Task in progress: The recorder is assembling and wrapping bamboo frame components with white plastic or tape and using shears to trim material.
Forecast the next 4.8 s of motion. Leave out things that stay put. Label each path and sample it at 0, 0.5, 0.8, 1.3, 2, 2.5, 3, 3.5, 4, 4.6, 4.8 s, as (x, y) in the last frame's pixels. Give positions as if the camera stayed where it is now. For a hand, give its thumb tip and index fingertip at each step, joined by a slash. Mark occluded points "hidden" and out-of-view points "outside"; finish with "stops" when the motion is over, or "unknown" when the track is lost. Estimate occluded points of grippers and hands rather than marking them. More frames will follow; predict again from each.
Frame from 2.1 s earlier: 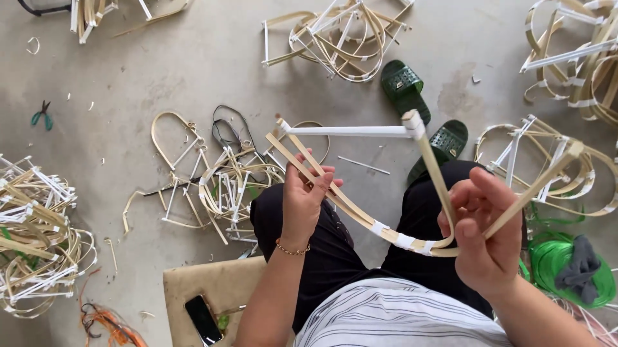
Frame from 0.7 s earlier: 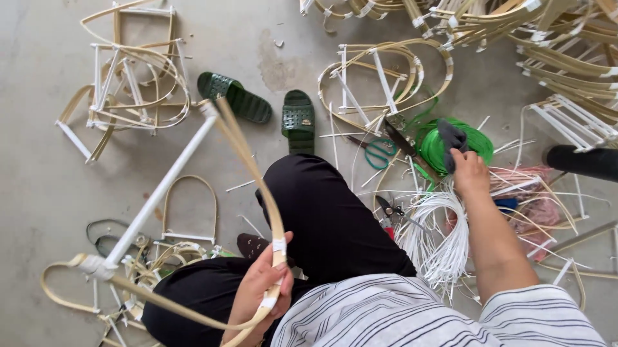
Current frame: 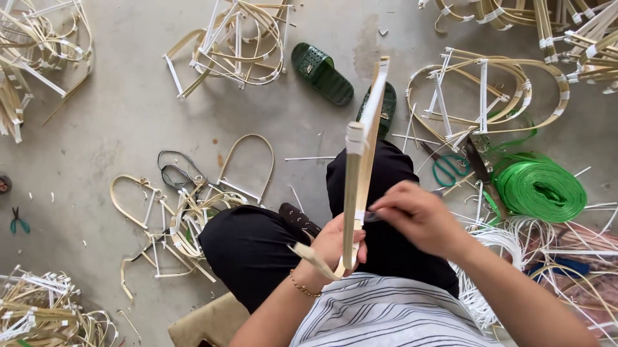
double bamboo U-frame with white crossbar: (355, 183) (374, 187) (355, 186) (353, 184) (358, 187) (348, 190) (346, 184) (379, 179) (406, 206) (375, 195) (357, 198)
dark grey cloth: (375, 216) (396, 203) (412, 193) (411, 197) (419, 140) (389, 178) (398, 163) (454, 180) (386, 146) (406, 125) (357, 186)
left hand: (361, 230)/(370, 218) (363, 232)/(371, 221) (359, 232)/(371, 221) (356, 232)/(368, 220) (361, 235)/(372, 222) (347, 243)/(361, 225) (338, 233)/(353, 216) (355, 233)/(369, 228) (360, 254)/(376, 236) (360, 242)/(375, 230) (346, 241)/(365, 230)
right hand: (388, 210)/(386, 201) (362, 200)/(380, 173) (410, 162)/(403, 139) (401, 194)/(402, 178) (372, 170)/(375, 165) (394, 177)/(385, 155) (398, 176)/(402, 160) (450, 161)/(441, 152) (386, 160)/(401, 156) (396, 126)/(421, 104) (355, 184)/(370, 147)

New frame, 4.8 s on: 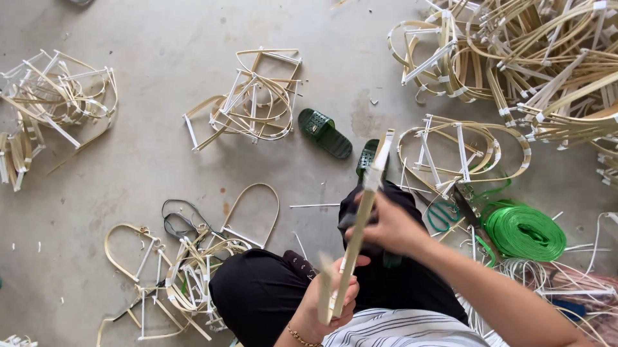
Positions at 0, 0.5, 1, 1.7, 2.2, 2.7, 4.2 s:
double bamboo U-frame with white crossbar: (357, 231) (354, 230) (324, 202) (292, 228) (322, 213) (310, 207) (295, 216)
dark grey cloth: (357, 220) (366, 163) (357, 248) (338, 209) (328, 169) (313, 237) (358, 229)
left hand: (349, 272)/(366, 262) (348, 282)/(359, 267) (271, 255)/(252, 247) (304, 265)/(312, 246) (313, 261)/(314, 236) (309, 250)/(311, 243) (297, 244)/(305, 235)
right hand: (356, 218)/(366, 186) (353, 183)/(360, 170) (353, 250)/(326, 221) (323, 207)/(319, 198) (301, 175)/(323, 157) (298, 236)/(297, 230) (353, 222)/(353, 209)

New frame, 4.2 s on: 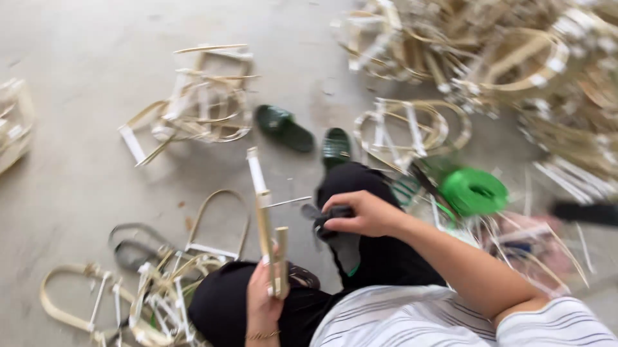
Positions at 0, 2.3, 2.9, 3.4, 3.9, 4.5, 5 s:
double bamboo U-frame with white crossbar: (267, 231) hidden hidden (291, 274) (307, 324) stops
dark grey cloth: (335, 231) (494, 181) stops
single U-shaped bamboo strip: hidden (542, 260) (549, 275) outside (467, 246) (355, 297) (102, 318)
white-wrapped crossbar stick: hidden (569, 288) (567, 307) (536, 197) (339, 294) (363, 178) (96, 230)
right hand: (331, 225)/(329, 212) (477, 268)/(484, 267) (514, 272)/(523, 266) outside (543, 249)/(518, 242) outside (356, 204)/(347, 177)

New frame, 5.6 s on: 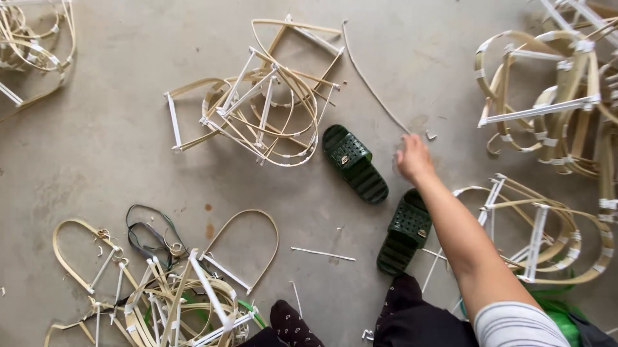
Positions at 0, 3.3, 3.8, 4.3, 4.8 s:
right hand: (398, 154)/(406, 137) outside unknown

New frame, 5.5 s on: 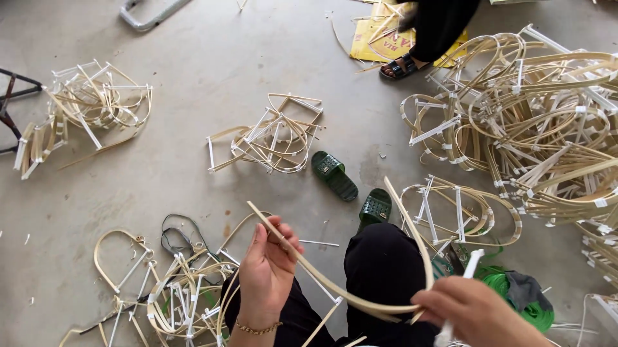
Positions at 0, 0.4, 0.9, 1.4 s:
double bamboo U-frame with white crossbar: (304, 304) (304, 304) (304, 304) (278, 302)
single U-shaped bamboo strip: (372, 304) (477, 244) hidden hidden
white-wrapped crossbar stick: (461, 294) (520, 275) (457, 107) (369, 197)
left hand: (258, 227)/(275, 223) (272, 251)/(256, 236) (270, 258)/(255, 246) (243, 256)/(240, 249)
right hand: (430, 321)/(422, 304) (507, 268)/(505, 263) (441, 111)/(451, 111) (366, 171)/(359, 176)

